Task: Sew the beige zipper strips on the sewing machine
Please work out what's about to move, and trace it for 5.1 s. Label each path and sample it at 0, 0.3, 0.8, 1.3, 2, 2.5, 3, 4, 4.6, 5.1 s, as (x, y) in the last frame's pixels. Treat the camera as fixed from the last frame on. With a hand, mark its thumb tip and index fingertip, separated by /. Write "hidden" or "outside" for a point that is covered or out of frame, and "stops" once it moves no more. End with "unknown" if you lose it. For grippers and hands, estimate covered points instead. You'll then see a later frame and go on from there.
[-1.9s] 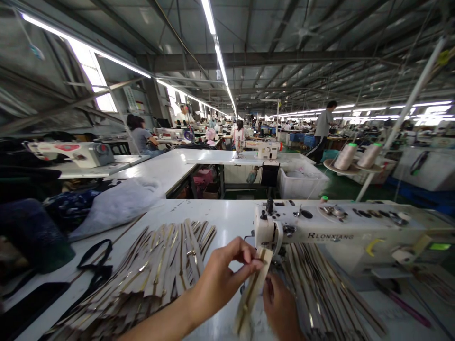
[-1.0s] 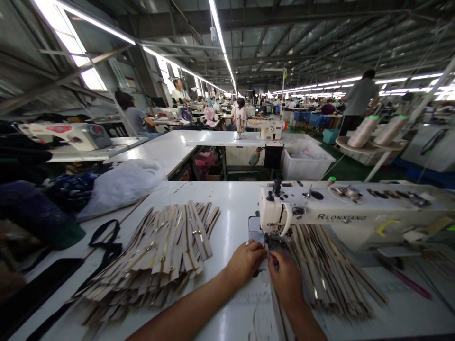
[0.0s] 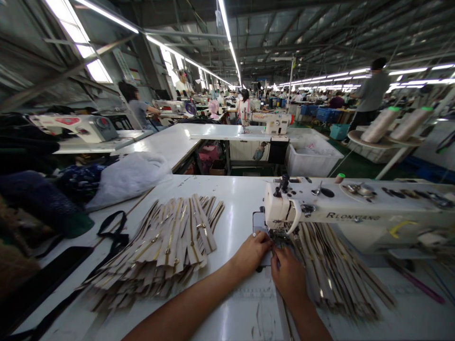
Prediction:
beige zipper strip with gold teeth: (280, 299) (279, 297) (279, 296) (279, 295) (279, 295) (277, 281) (272, 261) (264, 266) (231, 246) (239, 275)
left hand: (271, 248)/(275, 248) (272, 245)/(275, 245) (272, 246)/(275, 244) (273, 246)/(278, 244) (271, 248)/(278, 247) (271, 250)/(274, 250) (270, 248)/(274, 248) (259, 258)/(261, 256) (228, 241)/(232, 244) (237, 318)/(243, 305)
right hand: (277, 255)/(272, 248) (277, 253)/(271, 244) (276, 251)/(272, 243) (278, 257)/(273, 248) (281, 268)/(273, 263) (278, 250)/(271, 249) (275, 247)/(271, 243) (269, 257)/(263, 250) (265, 257)/(263, 251) (245, 265)/(234, 266)

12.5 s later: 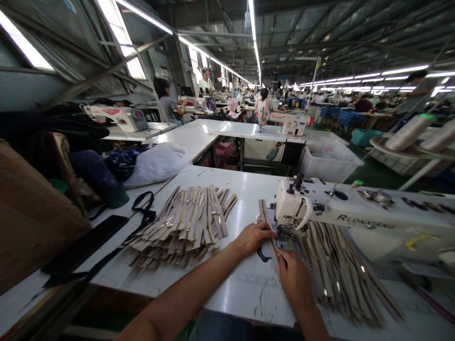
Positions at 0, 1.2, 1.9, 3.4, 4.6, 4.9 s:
beige zipper strip with gold teeth: (272, 240) (272, 238) (276, 230) (276, 234) (276, 228) (277, 228)
left hand: (271, 238)/(278, 236) (272, 234)/(275, 234) (279, 224)/(281, 224) (275, 234)/(279, 230) (275, 235)/(275, 229) (277, 250)/(284, 248)
right hand: (282, 255)/(275, 249) (283, 256)/(276, 248) (284, 249)/(279, 241) (280, 253)/(276, 249) (285, 252)/(279, 248) (286, 256)/(281, 254)

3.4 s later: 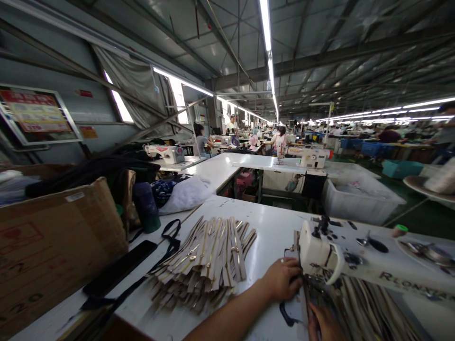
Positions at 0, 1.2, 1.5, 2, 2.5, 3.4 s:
left hand: (302, 284)/(306, 278) (301, 284)/(301, 277) (306, 307)/(314, 305) (306, 310)/(315, 310) (306, 307)/(313, 306) (305, 307)/(313, 306)
right hand: (310, 313)/(304, 306) (316, 313)/(308, 305) (318, 320)/(311, 314) (316, 321)/(314, 325) (315, 313)/(310, 312) (314, 313)/(310, 316)

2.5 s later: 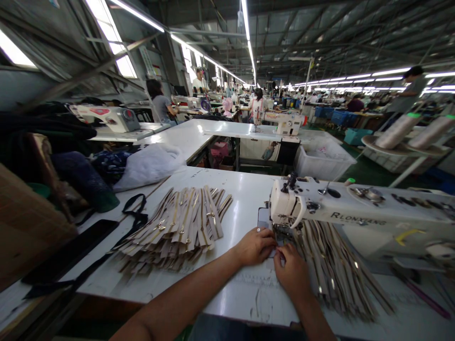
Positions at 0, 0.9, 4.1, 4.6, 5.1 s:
beige zipper strip with gold teeth: hidden hidden (285, 254) (271, 262) (272, 263)
left hand: (273, 249)/(279, 248) (272, 249)/(279, 247) (279, 265)/(278, 257) (269, 254)/(275, 246) (275, 249)/(273, 250)

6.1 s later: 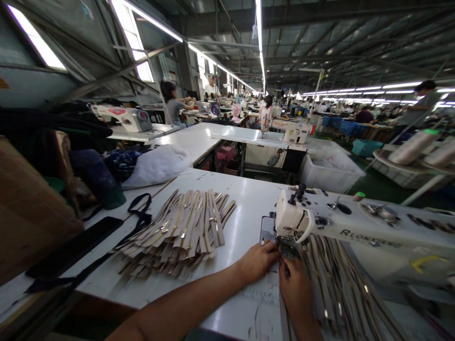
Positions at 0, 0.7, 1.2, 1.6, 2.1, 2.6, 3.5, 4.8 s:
beige zipper strip with gold teeth: (282, 304) (285, 306) (283, 302) (282, 300) (282, 302) (280, 303) (279, 300) (274, 277)
left hand: (280, 260)/(283, 258) (279, 257)/(281, 255) (280, 253)/(282, 253) (280, 251)/(282, 251) (279, 254)/(282, 252) (280, 255)/(285, 253) (277, 254)/(282, 254) (275, 259)/(277, 254)
right hand: (284, 263)/(280, 260) (284, 262)/(277, 255) (283, 258)/(278, 252) (283, 257)/(279, 250) (282, 256)/(279, 248) (285, 267)/(280, 257) (288, 274)/(278, 263) (279, 258)/(276, 251)

